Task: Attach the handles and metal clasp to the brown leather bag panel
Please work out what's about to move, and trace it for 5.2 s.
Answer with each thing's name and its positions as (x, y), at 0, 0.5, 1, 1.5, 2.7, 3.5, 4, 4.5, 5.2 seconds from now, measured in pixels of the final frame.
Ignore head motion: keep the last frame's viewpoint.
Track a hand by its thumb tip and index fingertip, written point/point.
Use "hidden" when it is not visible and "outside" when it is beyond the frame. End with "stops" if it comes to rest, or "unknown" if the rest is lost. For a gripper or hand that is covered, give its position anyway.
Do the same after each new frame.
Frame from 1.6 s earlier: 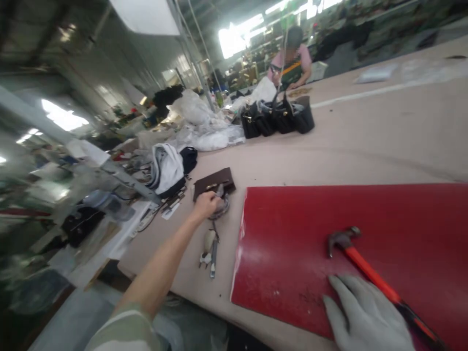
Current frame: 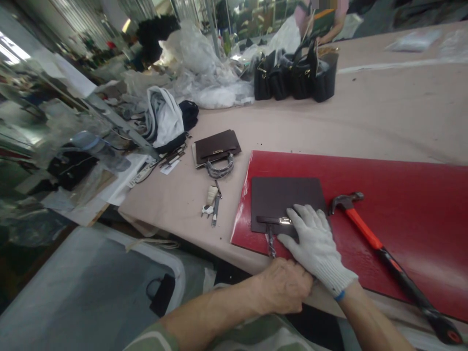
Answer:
brown leather bag panel with handle: (287, 204) (272, 209) (273, 206) (272, 207) (272, 206) (273, 208) (278, 224) (278, 223) (290, 232)
white tape-wrapped punch tool: (211, 198) (211, 198) (211, 198) (212, 196) (197, 211) (195, 212) (206, 233) (220, 246) (234, 248)
left hand: (306, 295)/(307, 282) (289, 297)/(290, 284) (220, 212)/(222, 214) (216, 201)/(210, 204) (207, 213)/(203, 207) (210, 210)/(205, 207) (220, 236)/(216, 227) (233, 249)/(230, 239) (246, 254)/(243, 245)
right hand: (284, 231)/(288, 212) (269, 235)/(271, 216) (269, 234)/(273, 216) (268, 234)/(273, 216) (267, 234)/(272, 216) (267, 238)/(271, 221) (271, 254)/(275, 240) (268, 252)/(274, 238) (276, 256)/(278, 242)

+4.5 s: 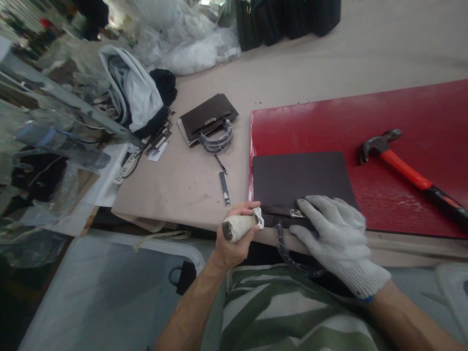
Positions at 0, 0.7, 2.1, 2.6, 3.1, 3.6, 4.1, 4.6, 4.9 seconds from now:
brown leather bag panel with handle: (302, 186) (320, 192) (411, 221) (394, 213) (377, 202) (376, 201) stops
white tape-wrapped punch tool: (241, 225) (260, 224) (331, 206) (327, 206) (317, 195) (317, 197) (319, 194) (325, 211) (323, 208)
left hand: (257, 226)/(251, 215) (274, 228)/(268, 219) (348, 218)/(328, 209) (343, 223)/(329, 211) (333, 209)/(321, 200) (331, 208)/(321, 200) (329, 207)/(316, 199) (327, 223)/(320, 211) (328, 220)/(317, 210)
right hand: (295, 221)/(299, 204) (307, 223)/(305, 207) (370, 252)/(351, 246) (349, 247)/(334, 255) (355, 243)/(333, 250) (367, 239)/(375, 202) (332, 229)/(339, 195) stops

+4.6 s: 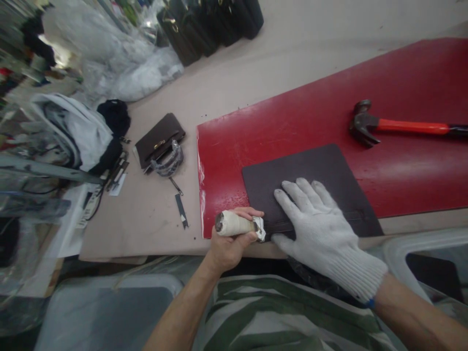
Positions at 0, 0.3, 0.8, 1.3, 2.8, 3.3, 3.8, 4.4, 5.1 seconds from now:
white tape-wrapped punch tool: (238, 225) (238, 222) (238, 210) (238, 198) (245, 229) (250, 240) (246, 241) (251, 235) (254, 232)
left hand: (257, 231)/(250, 220) (257, 229)/(250, 219) (257, 215)/(252, 207) (257, 207)/(255, 200) (266, 234)/(258, 222) (267, 236)/(263, 227) (262, 236)/(258, 226) (265, 235)/(263, 221) (266, 231)/(266, 219)
right hand: (279, 227)/(278, 193) (277, 228)/(278, 192) (278, 232)/(275, 192) (278, 227)/(273, 192) (281, 208)/(273, 202) (283, 208)/(274, 202) (282, 211)/(280, 210) (285, 213)/(286, 221) (283, 213)/(285, 220)

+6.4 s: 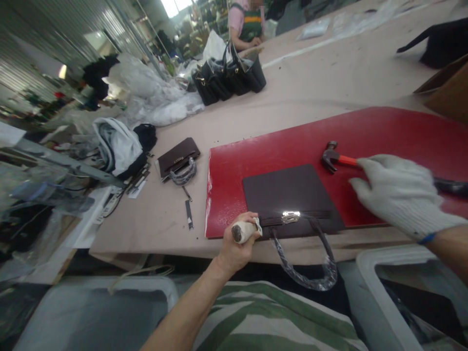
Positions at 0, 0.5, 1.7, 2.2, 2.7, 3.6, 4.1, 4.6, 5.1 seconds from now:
brown leather bag panel with handle: (289, 200) (289, 200) (308, 224) (298, 217) (301, 218) (301, 208) (293, 205) (297, 206) (295, 198)
white tape-wrapped punch tool: (246, 231) (247, 235) (239, 219) (235, 227) (239, 229) (242, 238) (243, 211) (243, 212) (247, 204)
left hand: (259, 231)/(255, 224) (258, 234)/(255, 227) (255, 228)/(253, 222) (250, 238)/(248, 230) (254, 242)/(252, 232) (257, 248)/(254, 235) (257, 223)/(257, 217) (258, 224)/(257, 218) (256, 218)/(259, 211)

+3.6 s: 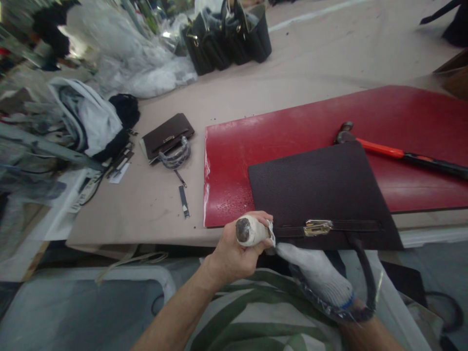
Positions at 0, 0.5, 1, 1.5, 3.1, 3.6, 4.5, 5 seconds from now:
brown leather bag panel with handle: (319, 197) (312, 194) (314, 195) (315, 185) (304, 187) stops
white tape-wrapped punch tool: (253, 231) (252, 199) (252, 201) (256, 192) (266, 207) (275, 203) (275, 206) (272, 218)
red and black claw hammer: (401, 154) (401, 154) (401, 154) (401, 154) (409, 158) (412, 168) (418, 193) (429, 179)
left hand: (271, 241)/(268, 227) (269, 213)/(267, 206) (271, 215)/(268, 207) (268, 208)/(270, 200) (274, 212)/(277, 206) (276, 212)/(279, 206) (275, 212)/(278, 208) (276, 221)/(283, 213)
right hand: (274, 243)/(271, 234) (272, 234)/(275, 255) (275, 237)/(281, 253) (271, 225)/(278, 249) (389, 153)/(392, 152) unknown

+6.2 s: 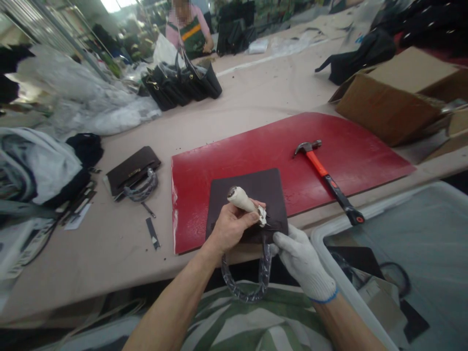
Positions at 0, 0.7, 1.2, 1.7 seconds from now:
white tape-wrapped punch tool: (245, 203) (242, 201) (243, 202) (247, 214)

